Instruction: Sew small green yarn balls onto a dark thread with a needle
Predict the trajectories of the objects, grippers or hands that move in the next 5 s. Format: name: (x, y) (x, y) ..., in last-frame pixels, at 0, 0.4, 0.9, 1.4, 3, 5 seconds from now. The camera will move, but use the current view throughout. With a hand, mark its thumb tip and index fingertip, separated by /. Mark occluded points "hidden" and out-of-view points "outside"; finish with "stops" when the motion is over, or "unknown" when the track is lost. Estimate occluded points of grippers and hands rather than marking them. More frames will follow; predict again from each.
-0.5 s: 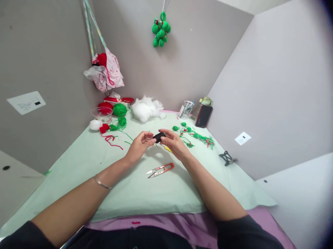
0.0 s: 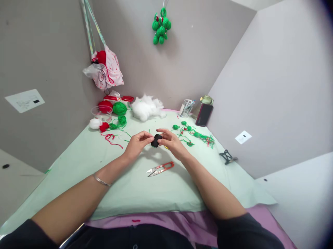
black thread spool: (156, 140) (158, 140) (160, 140) (166, 145) (175, 141) (166, 163)
orange thread snips: (161, 169) (161, 169) (161, 169) (161, 169) (171, 144) (173, 142)
long dark thread: hidden (152, 138) (153, 139) (154, 139) (161, 143) (127, 162)
left hand: (155, 138)/(153, 139) (153, 135)/(150, 137) (156, 139)/(152, 140) (148, 131)/(145, 133) (155, 141)/(153, 143) (128, 138)/(128, 137)
right hand: (158, 141)/(156, 131) (161, 137)/(157, 132) (161, 137)/(157, 132) (166, 137)/(158, 137) (172, 144)/(174, 142) (165, 168)/(159, 159)

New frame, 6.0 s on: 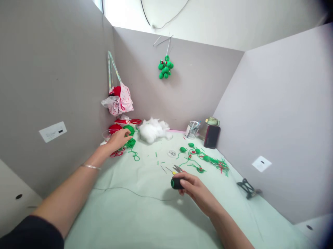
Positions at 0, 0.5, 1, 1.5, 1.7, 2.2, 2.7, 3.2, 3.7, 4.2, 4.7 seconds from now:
black thread spool: (177, 183) (180, 188) (184, 172) (180, 175) (174, 172) (149, 159) (151, 167) (147, 160) (154, 168) (144, 155) (149, 162)
long dark thread: (133, 192) (137, 193) (147, 195) (123, 188) (151, 197) (156, 206) (163, 207) (166, 208) (166, 208) (176, 209) (172, 210)
small green yarn scrap: hidden (142, 135) (159, 157) stops
left hand: (132, 138)/(131, 136) (145, 130)/(145, 130) (172, 164)/(173, 168) (174, 175)/(168, 186) (167, 171)/(160, 181) (142, 158)/(136, 166) (144, 164)/(136, 174) (140, 158)/(135, 165) (146, 164)/(140, 172) (136, 154)/(131, 160) (141, 160)/(136, 167)
right hand: (180, 180)/(174, 179) (183, 181)/(174, 183) (190, 171)/(183, 167) (178, 177)/(176, 167) (177, 186)/(173, 183) (203, 191)/(201, 182) (179, 175)/(175, 181) (228, 185)/(229, 179) (154, 183)/(150, 176) (244, 181)/(238, 183) (193, 172)/(191, 156)

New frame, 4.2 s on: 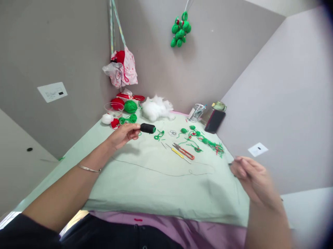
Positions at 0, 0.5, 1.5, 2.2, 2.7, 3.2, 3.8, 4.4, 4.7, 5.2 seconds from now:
black thread spool: (148, 129) (153, 135) (151, 133) (149, 133) (148, 132) (150, 136) (147, 129) (150, 134) (146, 130) (142, 124)
long dark thread: (174, 175) (171, 175) (175, 176) (175, 176) (187, 174) (176, 176) (188, 174) (179, 175) (188, 173) (190, 173)
left hand: (140, 126)/(135, 132) (145, 132)/(140, 138) (143, 130)/(138, 135) (142, 130)/(136, 135) (141, 128)/(136, 133) (143, 132)/(138, 138) (140, 126)/(136, 131) (143, 131)/(138, 137) (140, 127)/(135, 132) (135, 122)/(131, 125)
right hand: (241, 159)/(235, 161) (195, 148)/(194, 134) (231, 166)/(231, 159) (219, 157)/(210, 162) (240, 173)/(239, 164) (162, 149)/(156, 149) (236, 165)/(235, 162) (163, 147)/(158, 150) (249, 165)/(240, 168) (216, 166)/(211, 163)

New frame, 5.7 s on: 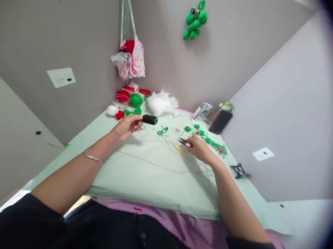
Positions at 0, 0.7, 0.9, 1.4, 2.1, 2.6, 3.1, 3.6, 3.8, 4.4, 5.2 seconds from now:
orange thread snips: (187, 143) (162, 132) (158, 134) (162, 158) stops
long dark thread: (185, 171) (179, 172) (179, 171) (177, 170) (168, 168) (178, 170) (180, 171) (181, 170) (181, 171) (181, 170) (167, 125)
left hand: (143, 117)/(139, 120) (146, 120)/(142, 124) (146, 121)/(142, 125) (147, 129)/(150, 125) (113, 146)/(114, 145) (152, 140)/(150, 144) (164, 134)/(161, 137) (165, 135)/(162, 136) (164, 133)/(160, 136) (165, 138)/(169, 128) (129, 98)/(129, 103)
right hand: (188, 146)/(186, 146) (159, 132)/(158, 132) (157, 134)/(158, 136) (156, 141)/(153, 142) (154, 138)/(154, 141) (163, 136)/(163, 138) (164, 136)/(163, 139) (166, 135)/(165, 138) (165, 136)/(164, 139) (166, 136)/(165, 140) (186, 136)/(183, 139)

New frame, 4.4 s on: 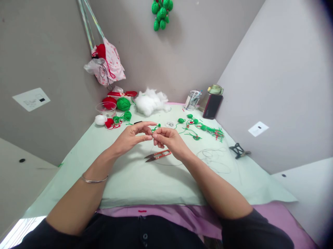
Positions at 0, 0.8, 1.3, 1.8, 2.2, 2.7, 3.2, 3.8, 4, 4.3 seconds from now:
long dark thread: (174, 165) (152, 123) (155, 134) (161, 128) (153, 117) (153, 108) (152, 110) (153, 113) stops
yellow crochet hook: hidden (177, 144) (177, 144) (177, 144) (171, 144) (190, 136) (189, 140) stops
left hand: (153, 137)/(156, 125) (108, 105)/(109, 109) (124, 110)/(127, 105) (148, 121)/(150, 127) (109, 103)/(110, 109) (94, 103)/(96, 105) (88, 106)/(90, 108) (95, 114)/(97, 114) (101, 118)/(99, 117) unknown
right hand: (152, 135)/(154, 138) (171, 130)/(171, 134) (172, 129)/(172, 132) (171, 128)/(169, 135) (185, 127)/(184, 129) (211, 115)/(210, 114) (234, 114)/(230, 116) (223, 113)/(223, 109) stops

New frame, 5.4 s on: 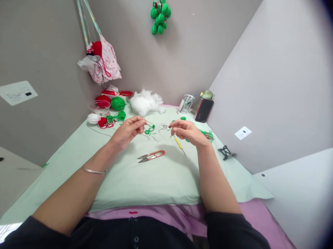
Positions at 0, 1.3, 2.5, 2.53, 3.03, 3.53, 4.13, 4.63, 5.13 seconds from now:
long dark thread: (158, 125) (147, 116) (150, 111) (150, 109) (166, 117) (164, 115) (156, 115) (147, 133) (158, 132)
yellow crochet hook: (178, 143) (162, 135) stops
left hand: (145, 121)/(145, 124) (98, 106)/(96, 107) (103, 104)/(103, 105) (103, 104)/(103, 105) (119, 113)/(128, 118) (108, 107)/(116, 108) (89, 108)/(87, 100) (117, 113)/(114, 106) (157, 129)/(154, 142)
right hand: (174, 129)/(170, 128) (184, 126)/(182, 130) (200, 117)/(199, 120) (202, 116)/(200, 119) (219, 111)/(219, 115) (228, 118)/(229, 120) (226, 117)/(228, 121) (200, 113)/(198, 118) (161, 129)/(162, 133)

